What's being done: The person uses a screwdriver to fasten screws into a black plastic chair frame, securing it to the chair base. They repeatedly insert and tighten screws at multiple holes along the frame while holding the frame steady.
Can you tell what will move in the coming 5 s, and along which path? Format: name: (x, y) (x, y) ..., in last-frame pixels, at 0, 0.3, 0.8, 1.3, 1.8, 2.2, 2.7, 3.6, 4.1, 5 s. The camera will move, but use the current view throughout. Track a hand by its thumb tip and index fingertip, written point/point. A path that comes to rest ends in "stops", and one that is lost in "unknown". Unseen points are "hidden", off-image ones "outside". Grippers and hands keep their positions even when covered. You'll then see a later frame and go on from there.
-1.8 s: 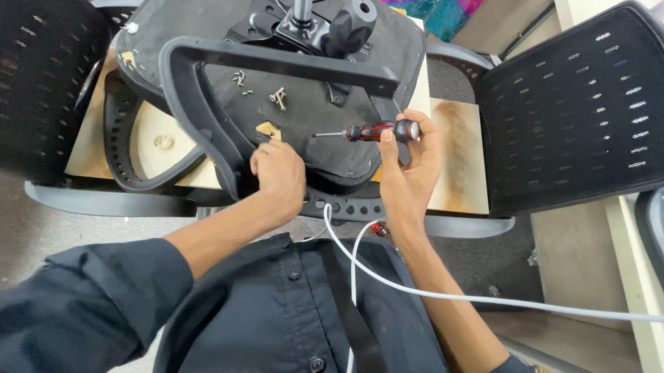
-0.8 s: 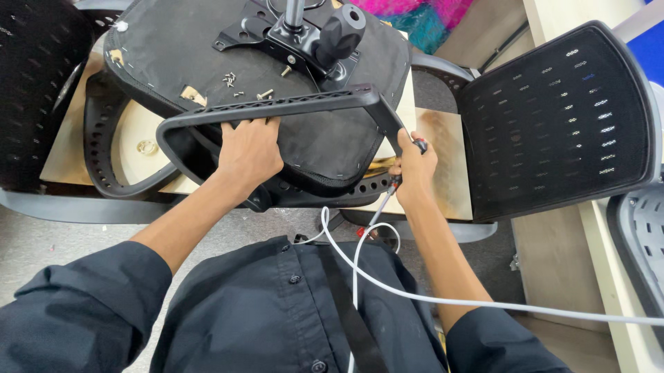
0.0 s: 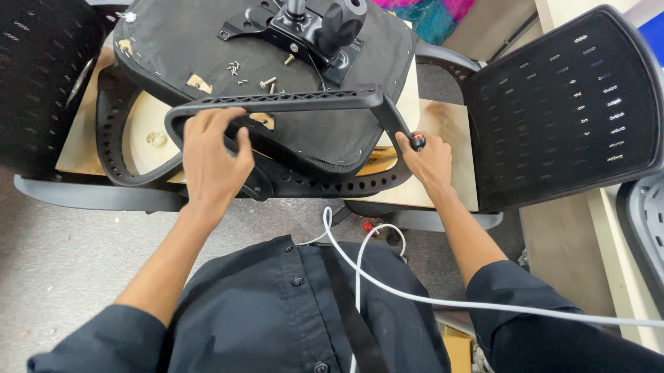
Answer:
red and black screwdriver: (417, 144) (414, 156) (412, 161) (408, 158) (412, 165) (336, 138) (318, 131) (261, 93) (246, 87) (216, 87)
black plastic armrest frame: (272, 176) (263, 175) (229, 170) (213, 114) (217, 122) (221, 122) (223, 127) stops
left hand: (244, 134)/(238, 112) (241, 176)/(214, 176) (193, 157)/(195, 150) (208, 116)/(182, 68) (239, 133)/(240, 132) (246, 136)/(244, 136) (248, 140)/(242, 136) stops
right hand: (399, 136)/(409, 142) (397, 149)/(406, 153) (387, 152)/(398, 170) (380, 113)/(395, 135) (389, 119)/(397, 111) (344, 72)/(333, 87) (299, 69)/(311, 106) (236, 73)/(260, 92) (221, 73)/(265, 87) (208, 109)/(206, 77)

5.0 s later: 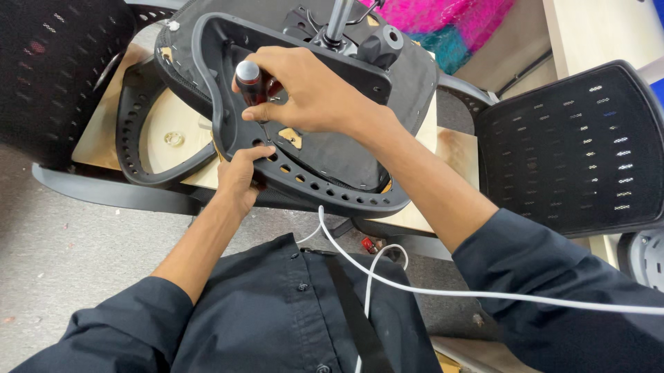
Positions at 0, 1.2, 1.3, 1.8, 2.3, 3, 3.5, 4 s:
red and black screwdriver: (255, 99) (273, 99) (275, 96) (283, 108) (291, 108) (353, 130) (369, 146) (369, 148)
black plastic armrest frame: (244, 135) (244, 134) (244, 135) (244, 133) (244, 134) (247, 139) (261, 156) (273, 168)
left hand: (270, 150)/(263, 141) (268, 152)/(263, 145) (268, 152)/(262, 144) (268, 153)/(259, 146) (268, 153)/(251, 142) (254, 151)/(226, 117) (266, 142)/(266, 138) (259, 143)/(256, 141)
right hand: (245, 119)/(247, 90) (269, 109)/(265, 81) (257, 104)/(266, 81) (284, 114)/(276, 75) (279, 117)/(286, 83) (365, 122)/(381, 107) (389, 140)/(401, 132) (393, 143)/(403, 138)

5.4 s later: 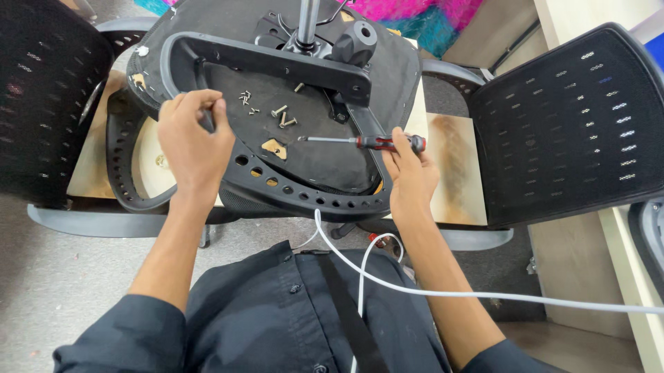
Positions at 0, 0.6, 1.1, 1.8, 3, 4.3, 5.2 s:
red and black screwdriver: (368, 142) (410, 206) (406, 230) (444, 242) (418, 222) (449, 190) (454, 177)
black plastic armrest frame: (233, 153) (228, 150) (228, 161) (329, 148) (391, 165) (447, 175) (466, 152)
left hand: (220, 105)/(217, 99) (246, 159)/(252, 159) (255, 185)/(252, 176) (346, 186)/(338, 158) (399, 185)/(380, 170) (411, 161)/(405, 174) (413, 164)/(407, 161)
right hand: (399, 134)/(401, 137) (422, 155)/(425, 164) (383, 189)/(392, 197) (448, 195)/(443, 203) (418, 192)/(413, 195) (439, 180)/(437, 178) (442, 162)/(441, 161)

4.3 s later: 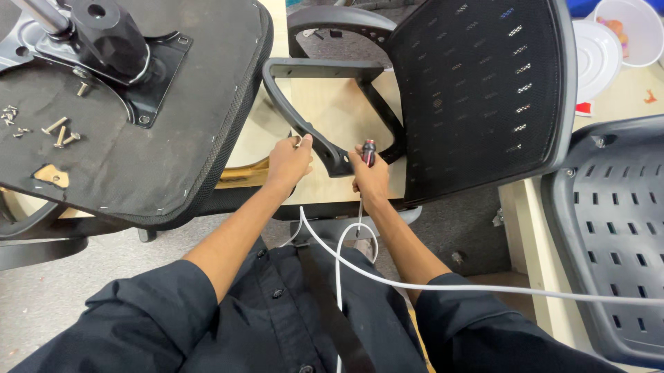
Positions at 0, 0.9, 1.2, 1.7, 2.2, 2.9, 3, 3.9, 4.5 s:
red and black screwdriver: (366, 164) (352, 152) (308, 130) (207, 125) (143, 135) (144, 189) (150, 191) (175, 195) (166, 187)
black plastic armrest frame: (327, 153) (320, 127) (280, 91) (339, 86) stops
black plastic armrest frame: (31, 223) (31, 223) (31, 223) (31, 223) (31, 223) (44, 129) (40, 127) (59, 115) (47, 107)
left hand: (310, 135)/(311, 150) (298, 140)/(301, 136) (235, 112)/(244, 106) (80, 103)/(97, 101) (58, 140)/(68, 140) (117, 180)/(114, 186) (117, 179)/(121, 186) (140, 179)/(146, 182) (129, 180)/(128, 179)
right hand: (351, 154)/(355, 151) (332, 136)/(339, 133) (282, 117)/(290, 107) (176, 114)/(185, 103) (111, 128)/(117, 117) (128, 197)/(125, 185) (137, 200)/(133, 189) (162, 204)/(160, 192) (153, 197)/(152, 185)

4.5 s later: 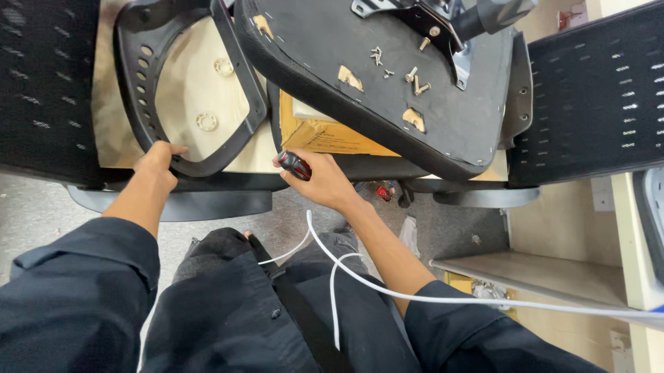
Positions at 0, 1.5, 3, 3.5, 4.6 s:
red and black screwdriver: (298, 167) (293, 173) (362, 179) (394, 186) (409, 175)
black plastic armrest frame: (140, 54) (120, 86) (240, 114) (282, 74) (282, 72)
left hand: (184, 150)/(177, 149) (165, 151)/(155, 153) (244, 192)/(243, 188) (290, 179)/(289, 176) (286, 206)/(274, 188)
right hand: (283, 175)/(280, 162) (275, 182)/(272, 168) (336, 164)/(323, 166) (389, 156)/(375, 152) (381, 136)/(392, 139)

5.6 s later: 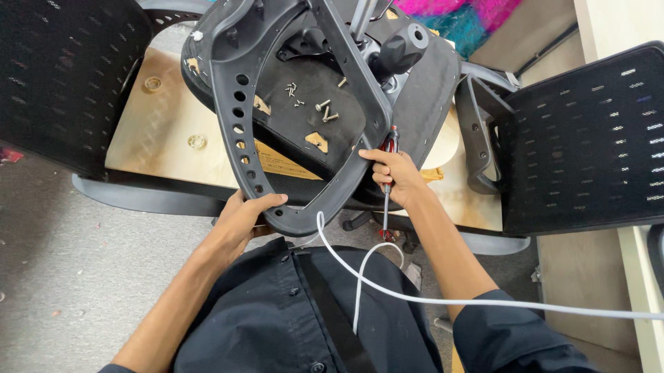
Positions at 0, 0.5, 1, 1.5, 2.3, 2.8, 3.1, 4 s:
red and black screwdriver: (388, 181) (387, 180) (389, 182) (389, 184) (387, 180) (382, 196) (377, 197) (373, 197)
left hand: (282, 197)/(277, 196) (271, 197)/(280, 198) (264, 202)/(272, 198) (262, 204)/(271, 200) (264, 203)/(274, 203) (279, 194)/(292, 191) (278, 193)/(290, 191) (280, 194)/(282, 196)
right hand: (365, 153)/(377, 155) (365, 147)/(381, 152) (363, 151)/(384, 155) (363, 154)/(384, 157) (362, 151)/(360, 149) (362, 156)/(373, 164) (356, 161)/(369, 168) (351, 161)/(349, 160)

